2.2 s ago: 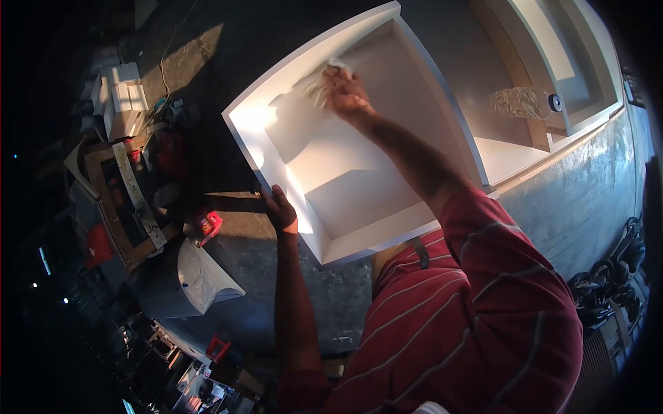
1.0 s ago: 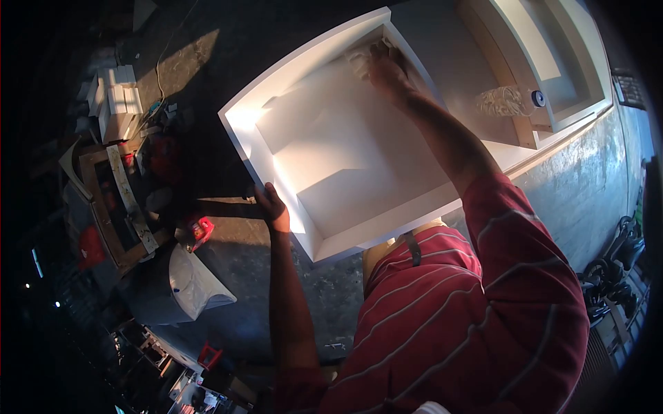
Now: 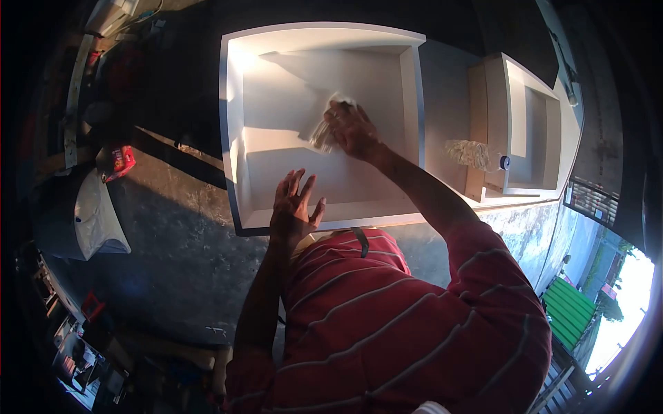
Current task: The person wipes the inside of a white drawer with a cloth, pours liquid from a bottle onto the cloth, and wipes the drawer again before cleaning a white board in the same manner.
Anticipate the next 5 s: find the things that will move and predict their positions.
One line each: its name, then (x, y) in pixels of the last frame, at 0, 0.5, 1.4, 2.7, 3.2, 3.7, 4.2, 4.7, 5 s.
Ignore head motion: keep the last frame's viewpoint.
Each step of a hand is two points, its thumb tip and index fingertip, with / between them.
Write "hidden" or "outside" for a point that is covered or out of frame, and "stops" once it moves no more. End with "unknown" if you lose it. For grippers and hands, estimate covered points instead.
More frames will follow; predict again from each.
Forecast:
off-white cloth: (327, 122) (371, 73) (276, 155) (312, 100) (256, 71) (253, 71) (372, 24) (228, 38) (357, 24)
left hand: (322, 199)/(315, 173) (320, 201)/(313, 182) (269, 199)/(263, 186) (242, 189)/(231, 177) stops
right hand: (342, 123)/(335, 106) (366, 77)/(368, 61) (286, 169)/(274, 167) (320, 126)/(311, 114) (262, 75)/(257, 63) (255, 77)/(247, 65) (367, 35)/(365, 18) (233, 47)/(228, 30) (369, 38)/(368, 17)

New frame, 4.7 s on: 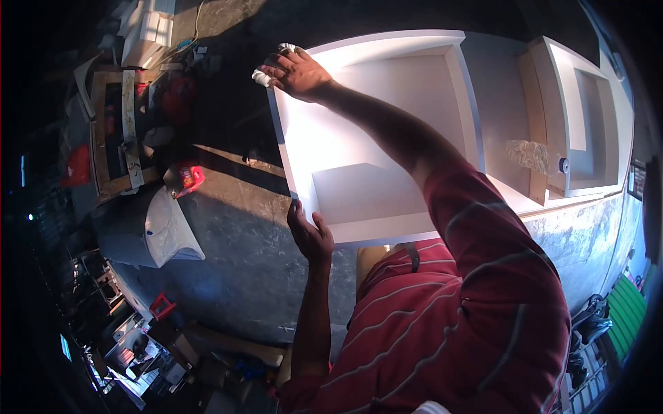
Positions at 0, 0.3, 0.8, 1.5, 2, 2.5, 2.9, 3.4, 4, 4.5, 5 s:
off-white cloth: (269, 68) (393, 33) (494, 43) (283, 92) (271, 102) (277, 141) (279, 130) (315, 91) (391, 69) (329, 82) (416, 63)
right hand: (276, 77)/(267, 61) (409, 45)/(401, 24) (496, 41)/(499, 32) (275, 121)/(260, 112) (271, 108)/(263, 104) (285, 135)/(270, 130) (286, 134)/(276, 123) (316, 97)/(308, 87) (387, 85)/(382, 73) (333, 104)/(318, 97) (421, 75)/(419, 64)

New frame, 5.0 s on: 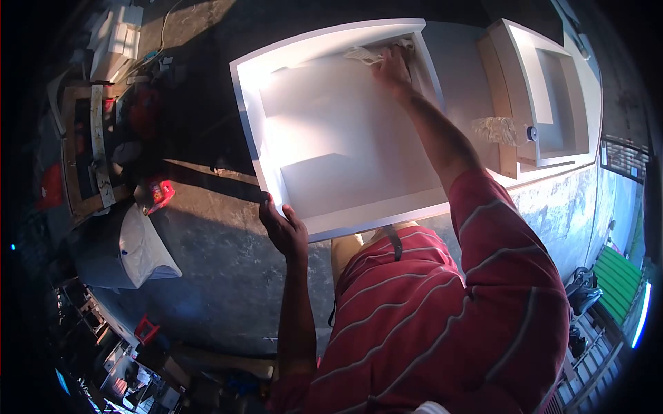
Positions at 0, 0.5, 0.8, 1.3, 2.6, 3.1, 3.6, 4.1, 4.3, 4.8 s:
off-white cloth: (377, 53) (384, 64) (382, 69) (349, 68) (356, 67) (371, 65) (360, 67) (376, 61) (379, 73) (368, 63)
right hand: (382, 64)/(380, 54) (383, 57)/(384, 48) (388, 62)/(385, 49) (360, 63)/(359, 50) (369, 63)/(379, 47) (377, 62)/(385, 51) (375, 61)/(382, 54) (386, 62)/(397, 56) (390, 61)/(397, 56) (379, 60)/(390, 51)

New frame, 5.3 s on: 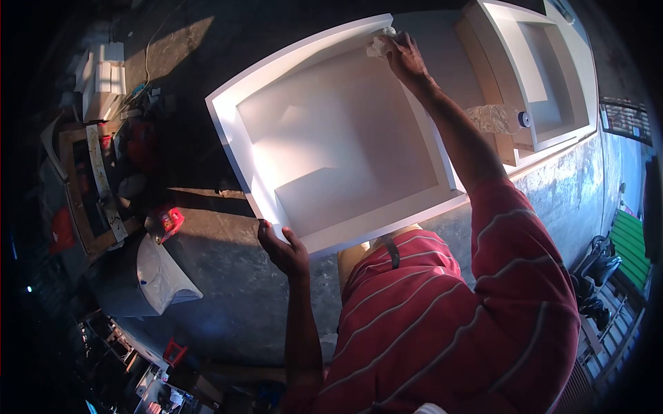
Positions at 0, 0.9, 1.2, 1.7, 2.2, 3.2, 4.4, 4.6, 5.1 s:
white wooden drawer: (329, 141) (338, 152) (336, 148) (336, 154) (340, 155) (334, 147) (332, 143) (332, 148) (336, 155)
off-white cloth: (380, 43) (434, 175) (404, 85) (430, 187) (399, 133) (339, 125) (266, 106) (272, 123) (357, 176)
right hand: (390, 48)/(384, 33) (438, 171)/(437, 165) (403, 71)/(400, 62) (434, 175)/(436, 170) (394, 138)/(389, 123) (354, 145)/(335, 141) (256, 114)/(250, 107) (269, 145)/(258, 143) (375, 205)/(368, 206)

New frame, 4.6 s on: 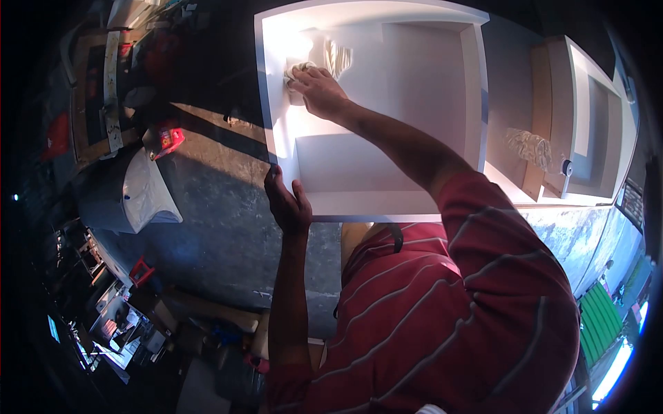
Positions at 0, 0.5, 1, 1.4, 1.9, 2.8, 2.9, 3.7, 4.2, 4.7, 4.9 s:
white wooden drawer: (375, 112) (377, 121) (375, 125) (376, 128) (377, 135) (370, 131) (372, 130) (378, 117) (380, 106) (382, 109) (376, 106)
off-white cloth: (316, 64) (386, 148) (351, 176) (386, 200) (442, 202) (398, 215) (423, 223) (477, 207) (525, 221) (482, 143) (479, 106)
left hand: (295, 176)/(279, 163) (292, 177)/(280, 165) (292, 177)/(280, 164) (292, 176)/(280, 166) (293, 176)/(281, 165) (293, 161)/(280, 140) (291, 160)/(278, 141) (281, 166)/(266, 145) (275, 163)/(262, 144) (274, 169)/(261, 152) (275, 174)/(264, 157)
right hand: (305, 87)/(293, 80) (395, 184)/(386, 183) (354, 178)/(346, 174) (385, 198)/(373, 193) (447, 219)/(435, 212) (393, 217)/(395, 205) (365, 218)/(369, 205) (450, 200)/(458, 195) (536, 229)/(534, 211) (477, 120)/(475, 111) (478, 56)/(477, 48)

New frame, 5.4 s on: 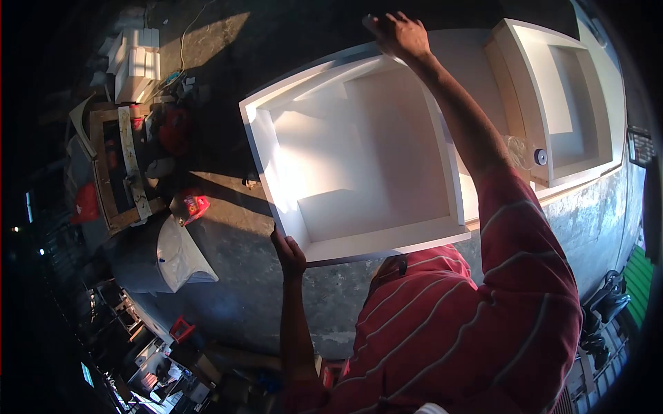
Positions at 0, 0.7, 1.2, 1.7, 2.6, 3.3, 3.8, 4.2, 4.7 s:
white wooden drawer: (354, 157) (355, 159) (357, 159) (354, 171) (371, 190) (371, 199) (362, 259) (309, 237) (281, 218)
off-white cloth: (371, 25) (232, 106) (288, 203) (304, 183) (489, 236) (405, 282) (453, 322) (495, 354) outside
left hand: (289, 235)/(277, 221) (290, 234)/(278, 221) (289, 237)/(286, 224) (287, 230)/(280, 212) (345, 255)/(345, 236) (350, 243)/(352, 230) (287, 275)/(297, 246) (191, 232)/(219, 208) (173, 186)/(193, 166)
right hand: (384, 21)/(390, 19) (227, 106)/(238, 98) (282, 228)/(276, 229) (287, 178)/(292, 171) (500, 244)/(494, 230) (407, 290)/(407, 276) (462, 330)/(467, 315) (507, 370)/(521, 346) unknown

